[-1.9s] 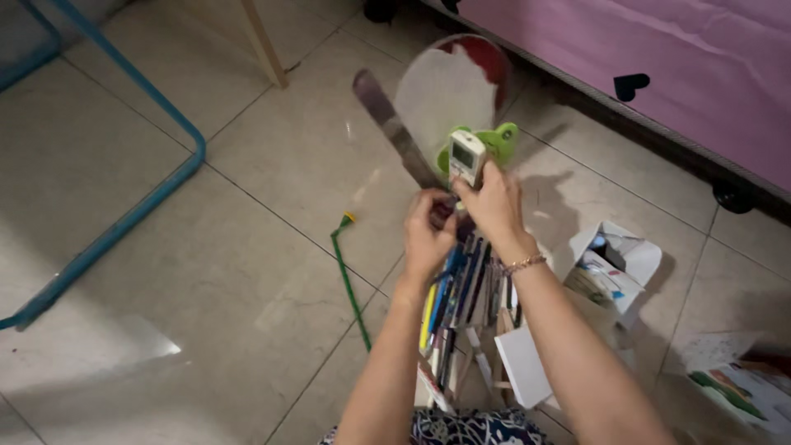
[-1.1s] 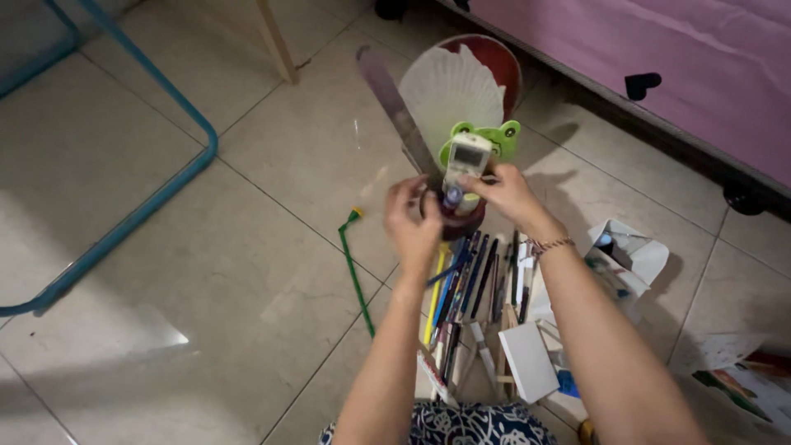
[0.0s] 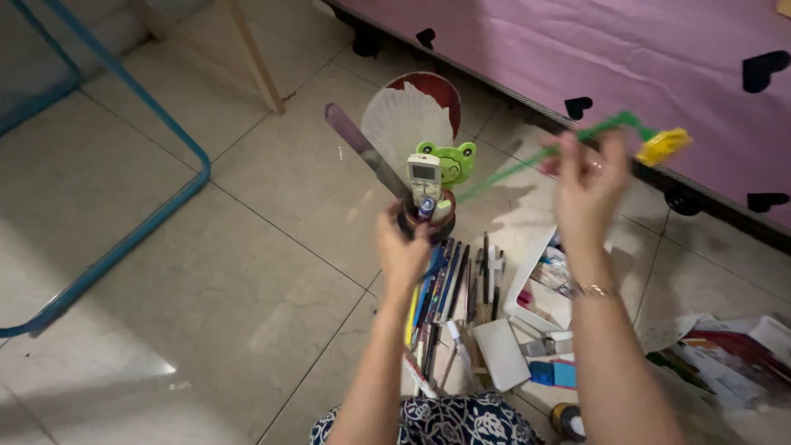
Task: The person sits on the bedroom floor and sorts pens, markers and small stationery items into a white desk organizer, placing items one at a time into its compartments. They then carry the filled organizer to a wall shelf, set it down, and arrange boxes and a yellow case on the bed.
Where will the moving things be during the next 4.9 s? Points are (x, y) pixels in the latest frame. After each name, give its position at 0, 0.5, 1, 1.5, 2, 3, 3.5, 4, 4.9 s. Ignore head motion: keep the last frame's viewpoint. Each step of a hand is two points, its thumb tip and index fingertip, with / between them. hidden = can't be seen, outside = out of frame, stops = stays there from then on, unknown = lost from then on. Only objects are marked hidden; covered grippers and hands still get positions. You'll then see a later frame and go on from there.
white remote control: (424, 178) (424, 178) (421, 179) (407, 119) (366, 67) (345, 225) (424, 204) (389, 246) (419, 308)
dark red pen cup: (428, 218) (435, 218) (437, 219) (436, 178) (408, 171) (424, 287) (469, 265) (452, 277) (467, 314)
metal ruler: (367, 152) (367, 152) (370, 140) (328, 19) outside hidden hidden outside (100, 96)
red and white hand fan: (412, 116) (412, 116) (414, 112) outside outside hidden hidden hidden hidden
green frog fan: (449, 164) (449, 164) (448, 166) (436, 103) (412, 49) (484, 221) outside hidden (526, 226)
yellow flower pen with green stem: (569, 142) (490, 145) (485, 158) (496, 139) (495, 130) (583, 242) (654, 232) (499, 340) (533, 430)
mint green highlighter: hidden hidden hidden hidden hidden hidden (486, 165) (456, 197) (492, 256)
left hand: (429, 226)/(403, 204) (453, 236)/(410, 198) (454, 229)/(422, 193) (451, 188)/(417, 151) (419, 183)/(392, 127) (446, 335)/(411, 220) (491, 319)/(439, 203) (459, 351)/(433, 219) (466, 386)/(466, 260)
right hand: (563, 138)/(571, 141) (483, 152)/(485, 148) (476, 176)/(475, 167) (471, 198)/(472, 183) (477, 114)/(493, 49) (487, 231)/(542, 191) (649, 115)/(646, 84) outside (528, 250)/(550, 195)

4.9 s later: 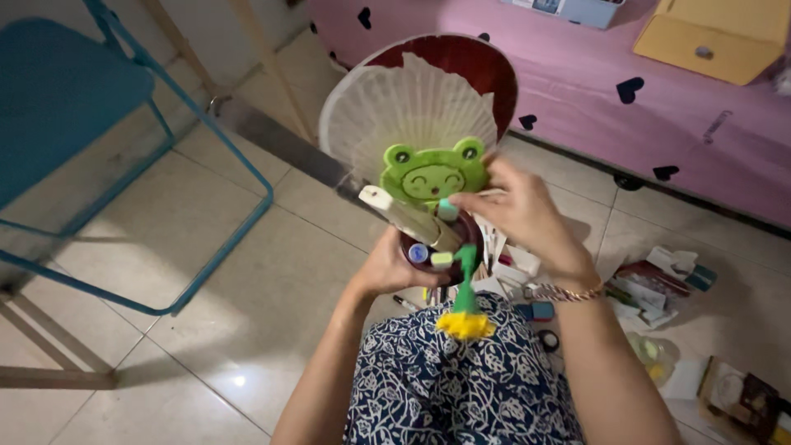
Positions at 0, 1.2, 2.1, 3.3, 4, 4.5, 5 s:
white remote control: (407, 219) (368, 229) (366, 228) (354, 250) (341, 194) (350, 171) (435, 193)
dark red pen cup: (442, 248) (387, 234) (376, 239) (366, 224) (366, 224) (366, 224) (378, 243)
metal ruler: (297, 151) (304, 207) (306, 225) (306, 225) (306, 225) (306, 225) (329, 248)
red and white hand fan: (418, 105) (323, 151) (314, 144) (314, 144) (314, 144) (314, 144) (340, 194)
green frog fan: (433, 177) (349, 184) (339, 183) (339, 183) hidden hidden (361, 219)
yellow flower pen with green stem: (466, 279) (407, 207) (397, 213) (397, 213) (397, 213) (397, 213) (422, 230)
mint green highlighter: (447, 210) (402, 211) (399, 226) (386, 227) (386, 227) (386, 227) (400, 235)
left hand: (442, 282)/(439, 219) (400, 247)/(385, 226) (360, 242)/(352, 214) (361, 254)/(347, 250) (319, 178)/(310, 183) (347, 157)/(332, 159) (395, 254)/(358, 242)
right hand: (458, 200)/(470, 176) (401, 215)/(411, 205) (405, 227)/(401, 222) (385, 228)/(387, 220) (373, 187)/(369, 185) (376, 202)/(366, 170) (431, 198)/(434, 193)

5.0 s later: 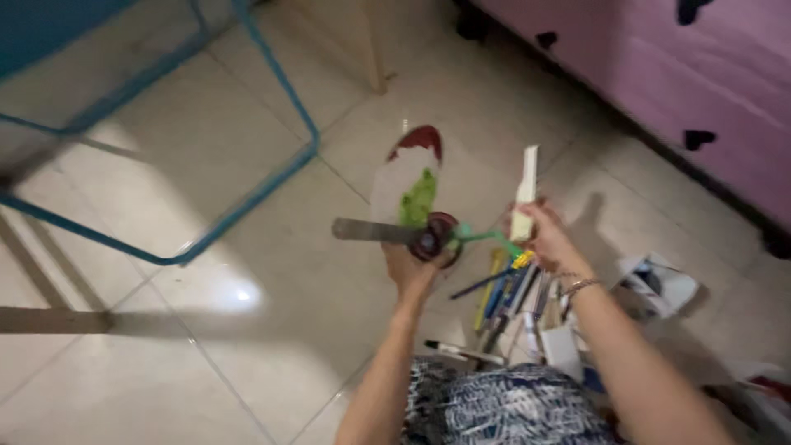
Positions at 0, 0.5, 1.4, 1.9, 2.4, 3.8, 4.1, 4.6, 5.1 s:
white remote control: (525, 195) (464, 211) (535, 179) hidden hidden hidden hidden hidden hidden
dark red pen cup: (435, 239) (438, 230) (458, 186) hidden hidden outside outside hidden hidden
metal ruler: (374, 231) (423, 193) (433, 56) hidden hidden hidden hidden hidden hidden
red and white hand fan: (407, 171) (455, 141) outside hidden hidden hidden hidden hidden hidden
green frog fan: (419, 200) (438, 178) (493, 97) hidden hidden hidden hidden hidden hidden
yellow flower pen with green stem: (494, 237) (468, 256) (487, 291) hidden hidden hidden hidden hidden hidden
mint green highlighter: (461, 232) (436, 223) (450, 185) hidden hidden outside outside outside outside
left hand: (451, 256)/(408, 227) (455, 248)/(418, 193) (481, 225)/(434, 159) unknown
right hand: (520, 202)/(522, 194) (452, 226)/(448, 215) (515, 202)/(497, 176) unknown

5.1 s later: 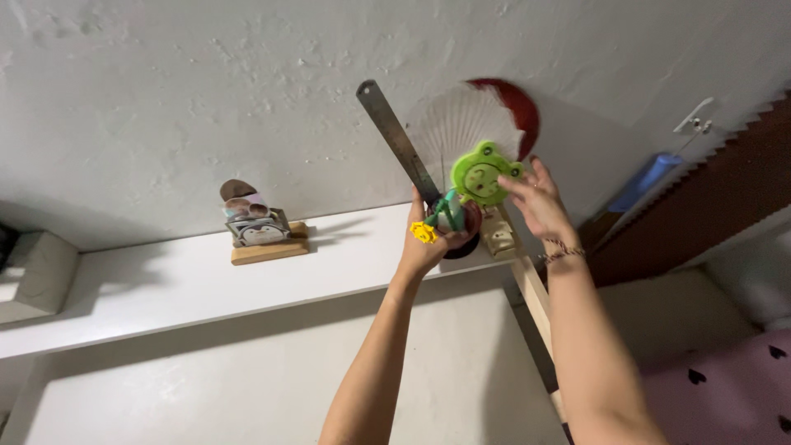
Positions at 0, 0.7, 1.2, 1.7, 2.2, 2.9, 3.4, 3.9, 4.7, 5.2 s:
dark red pen cup: (456, 230) (461, 237) (448, 234) (453, 254) hidden hidden hidden hidden hidden hidden
metal ruler: (398, 142) (462, 183) (463, 179) (466, 181) hidden hidden hidden hidden hidden hidden
red and white hand fan: (473, 127) (461, 145) (478, 144) (531, 182) hidden hidden hidden hidden hidden hidden
green frog fan: (484, 176) (486, 197) (488, 199) (495, 216) hidden hidden hidden hidden hidden hidden
yellow flower pen with green stem: (435, 216) (426, 179) (430, 174) (437, 174) hidden hidden hidden hidden hidden hidden
mint green highlighter: (454, 211) (473, 215) (471, 215) hidden hidden hidden hidden hidden hidden hidden
left hand: (466, 235)/(421, 186) (470, 232)/(422, 180) (451, 247)/(407, 220) (540, 427)/(552, 416) outside outside outside unknown
right hand: (500, 175)/(526, 151) (493, 194)/(504, 188) (501, 219)/(524, 193) outside/(540, 421) outside outside outside unknown

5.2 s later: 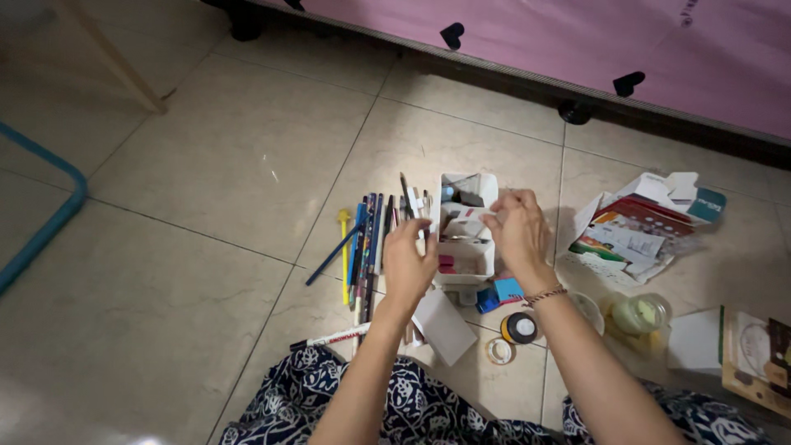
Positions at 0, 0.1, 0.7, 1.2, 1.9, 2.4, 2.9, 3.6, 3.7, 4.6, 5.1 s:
black binder clip: (470, 195) (470, 195) (470, 195) (490, 181) (545, 269) stops
clear plastic piece: hidden hidden hidden hidden hidden (476, 207) (555, 151) hidden hidden hidden hidden
white tube with light blue cap: (449, 193) (449, 193) (449, 193) (464, 192) (462, 200) (465, 194) (469, 188) (462, 194) (464, 188) (416, 310) (430, 316)
left hand: (435, 237)/(430, 224) (446, 237)/(441, 216) (458, 231)/(448, 201) (453, 210)/(455, 197) (454, 219)/(452, 198) (446, 219)/(447, 211) (453, 202)/(448, 193) (455, 209)/(461, 195) (456, 201)/(460, 185) (450, 260)/(454, 275) (456, 260)/(468, 262)
right hand: (484, 222)/(495, 213) (483, 218)/(494, 207) (476, 219)/(457, 200) (500, 200)/(493, 179) (544, 250)/(534, 242) (486, 220)/(491, 206) (566, 147)/(573, 131) (472, 216)/(473, 216) (466, 212)/(468, 209) (450, 231)/(464, 237) (472, 195)/(462, 195)

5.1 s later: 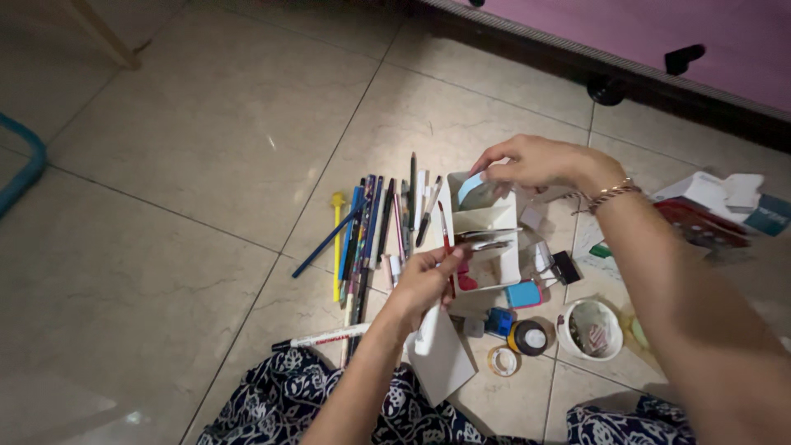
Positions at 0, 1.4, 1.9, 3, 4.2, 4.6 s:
white tube with light blue cap: (428, 325) (404, 365) (437, 372) (372, 363) (388, 360) (388, 360)
thin red paintbrush: (446, 244) (387, 278) (442, 280) (397, 298) (403, 315) (403, 315)
light blue correction tape: (476, 190) (422, 249) (479, 263) (434, 330) (456, 348) (456, 348)
dark blue pencil: (325, 242) (325, 242) (325, 242) (325, 242) (347, 243) (316, 219)
left hand: (460, 252)/(473, 254) (409, 266)/(408, 286) (461, 281)/(458, 297) (394, 296)/(376, 303) (358, 256)/(354, 253) (347, 248)/(347, 238)
right hand: (483, 180)/(471, 178) (603, 207)/(587, 216) (491, 254)/(486, 254) (417, 318)/(442, 297) (384, 218)/(392, 217) (381, 231)/(394, 243)

